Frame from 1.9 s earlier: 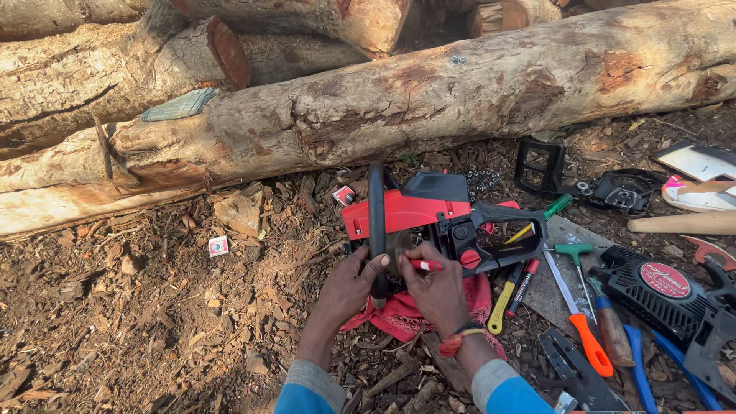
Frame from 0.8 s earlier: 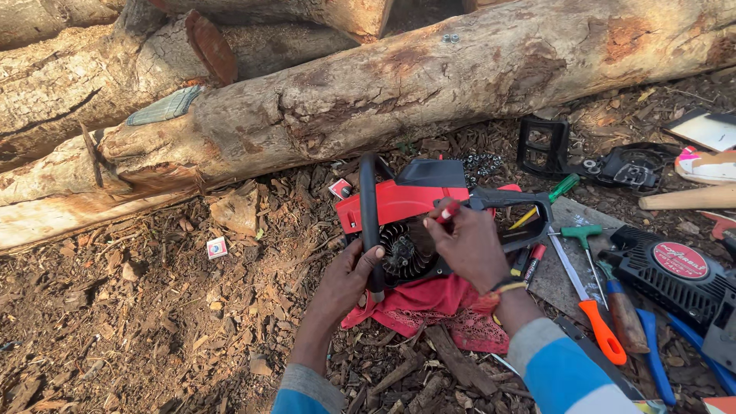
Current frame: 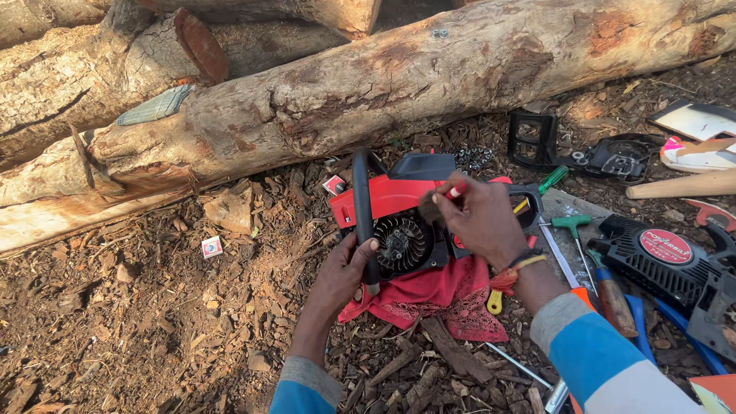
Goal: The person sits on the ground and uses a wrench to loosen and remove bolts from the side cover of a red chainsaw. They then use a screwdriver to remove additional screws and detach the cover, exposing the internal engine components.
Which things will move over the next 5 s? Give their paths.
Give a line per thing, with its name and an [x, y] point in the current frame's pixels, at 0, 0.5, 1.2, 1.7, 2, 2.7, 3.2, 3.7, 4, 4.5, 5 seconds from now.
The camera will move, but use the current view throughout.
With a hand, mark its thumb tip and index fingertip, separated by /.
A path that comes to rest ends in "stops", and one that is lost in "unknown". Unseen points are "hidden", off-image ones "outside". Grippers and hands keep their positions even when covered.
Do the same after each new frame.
red and black chainsaw: [416, 215] [423, 215] [421, 220] [426, 218] [427, 216] [431, 210] [437, 230] [442, 215] stops
red-handled paintbrush: [443, 194] [446, 220] [438, 193] [431, 186] [407, 193] [477, 188] [538, 217] [557, 189] [516, 217] [523, 195] [511, 224]
left hand: [375, 241]/[375, 250] [379, 240]/[377, 250] [377, 240]/[376, 251] [380, 247]/[379, 254] [386, 257]/[379, 263] [388, 250]/[373, 247] [383, 197]/[375, 212] [379, 174]/[364, 190] [379, 175]/[361, 185] [376, 176]/[361, 193] [382, 175]/[364, 191]
right hand: [440, 201]/[448, 199] [445, 226]/[454, 229] [429, 199]/[430, 200] [427, 183]/[428, 181] [408, 186]/[408, 186] [471, 186]/[477, 188] [543, 204]/[539, 206] [545, 188]/[548, 190] [508, 210]/[509, 210] [521, 197]/[527, 197] [504, 215]/[507, 215]

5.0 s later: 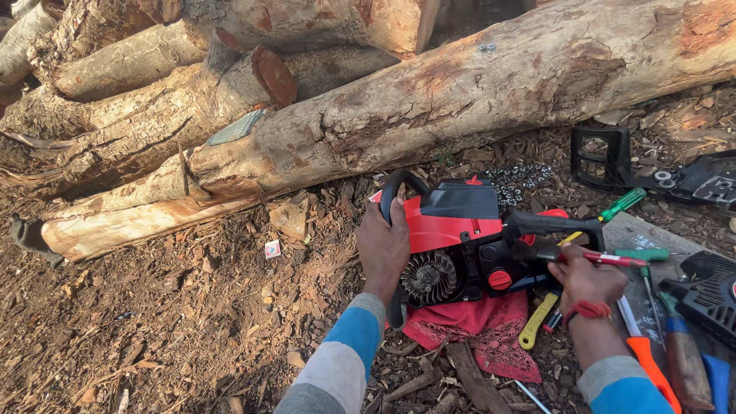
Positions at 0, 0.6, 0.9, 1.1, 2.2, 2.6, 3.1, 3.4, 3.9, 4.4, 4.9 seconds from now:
red and black chainsaw: [466, 244] [462, 241] [464, 243] [463, 243] [462, 235] [460, 227] [457, 229] [458, 233] stops
red-handled paintbrush: [575, 255] [563, 230] [546, 205] [554, 224] [470, 277] [459, 244] [442, 245] [430, 254] [436, 263] [443, 287] [430, 290]
left hand: [398, 197]/[387, 210] [396, 196]/[387, 211] [396, 198]/[387, 208] [394, 198]/[386, 210] [394, 191]/[387, 205] [392, 187]/[384, 203] [390, 187]/[381, 202] stops
right hand: [565, 244]/[571, 245] [554, 228]/[560, 225] [543, 206]/[542, 200] [545, 217]/[543, 212] [457, 275]/[464, 273] [453, 236]/[452, 238] [433, 242]/[433, 239] [420, 250]/[419, 250] [418, 266]/[419, 259] [434, 286]/[438, 285] [426, 291]/[429, 289]

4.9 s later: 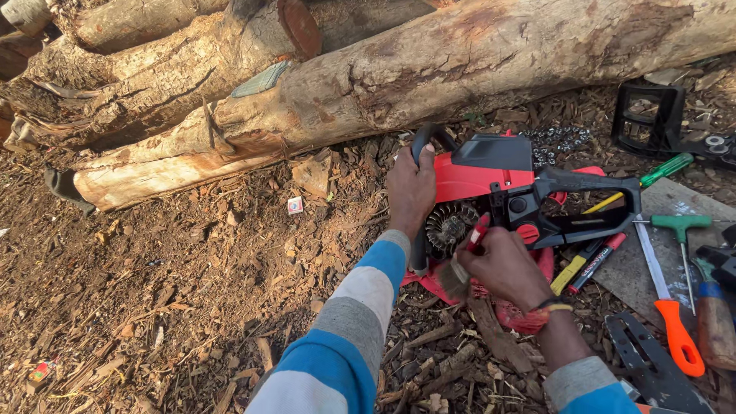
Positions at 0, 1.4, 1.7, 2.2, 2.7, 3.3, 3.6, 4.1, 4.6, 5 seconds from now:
red-handled paintbrush: [467, 251] [491, 251] [511, 223] [498, 248] [517, 215] [518, 213] [519, 212] [548, 224] [484, 237] [501, 241]
right hand: [462, 251]/[465, 250] [492, 243]/[489, 249] [506, 218]/[509, 215] [494, 239]/[496, 241] [508, 221]/[514, 217] [507, 214]/[517, 211] [507, 214]/[518, 214] [547, 232]/[557, 237] [487, 242]/[495, 239] [498, 241]/[509, 247]

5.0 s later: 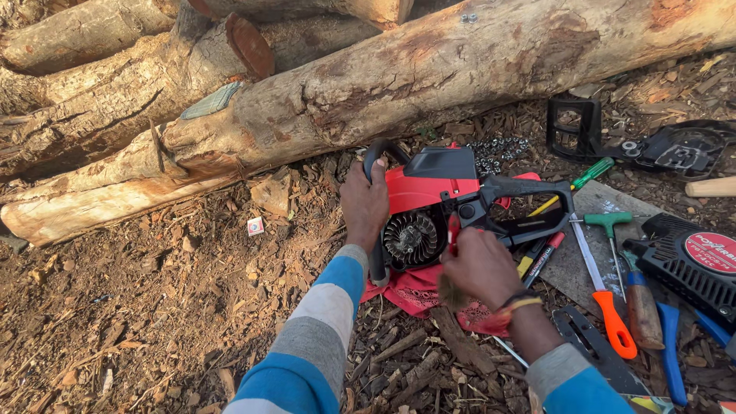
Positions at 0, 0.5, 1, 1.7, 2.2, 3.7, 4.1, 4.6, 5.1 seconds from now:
red and black chainsaw: [445, 205] [443, 206] [442, 207] [443, 200] [441, 200] [440, 188] stops
red-handled paintbrush: [452, 251] [483, 234] [547, 246] [553, 249] stops
metal T-shaped socket wrench with screwdriver tip: [512, 352] [512, 352] [512, 352] [510, 331] [496, 289] [443, 241] [439, 233] [425, 217] [418, 203]
left hand: [379, 159]/[373, 173] [375, 160]/[370, 175] [378, 156]/[368, 165] [376, 148]/[359, 156] [372, 150]/[357, 142] stops
right hand: [448, 251]/[459, 256] [477, 234]/[479, 232] [545, 248]/[543, 260] [521, 329]/[527, 333] [496, 284]/[486, 286] [467, 258]/[465, 256] [466, 255]/[465, 255] [457, 247]/[459, 242] [455, 251]/[455, 230]

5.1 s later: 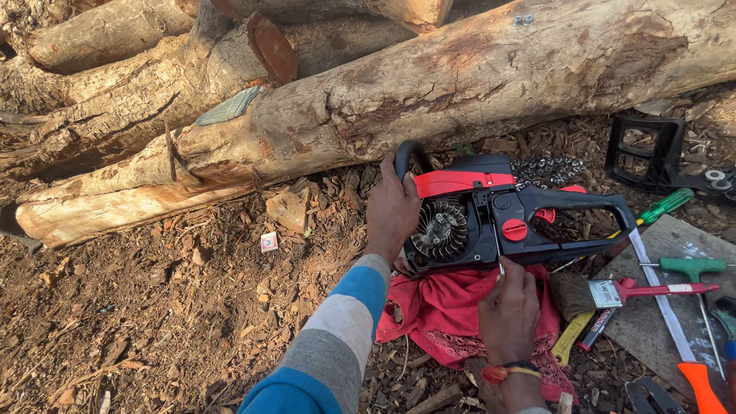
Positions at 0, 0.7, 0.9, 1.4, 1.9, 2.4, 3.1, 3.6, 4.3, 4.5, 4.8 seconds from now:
metal T-shaped socket wrench with screwdriver tip: [500, 262] [507, 272] [504, 264] [504, 268] [503, 254] [507, 271] [505, 288] [510, 299] [499, 249] [497, 241] [510, 259]
right hand: [504, 286]/[505, 261] [509, 289]/[511, 275] [505, 271]/[508, 260] [506, 284]/[514, 257] [505, 264]/[509, 255] [512, 268]/[511, 268] [508, 286]/[509, 285] [517, 307]/[517, 297] [502, 267]/[505, 248] [498, 254]/[502, 240] [507, 271]/[509, 254]

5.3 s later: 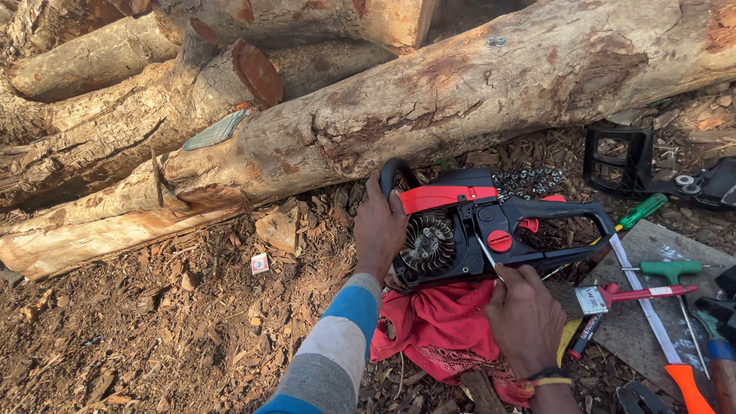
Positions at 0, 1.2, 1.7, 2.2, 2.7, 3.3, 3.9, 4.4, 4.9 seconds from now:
metal T-shaped socket wrench with screwdriver tip: [492, 263] [501, 316] [489, 312] [506, 324] [491, 320] [494, 316] [490, 319] [484, 281] [490, 291]
right hand: [500, 283]/[500, 265] [505, 324]/[504, 308] [490, 310]/[493, 300] [509, 321]/[509, 311] [490, 318]/[492, 313] [501, 313]/[497, 310] [493, 316]/[495, 309] [486, 288]/[490, 284] [492, 296]/[492, 290]

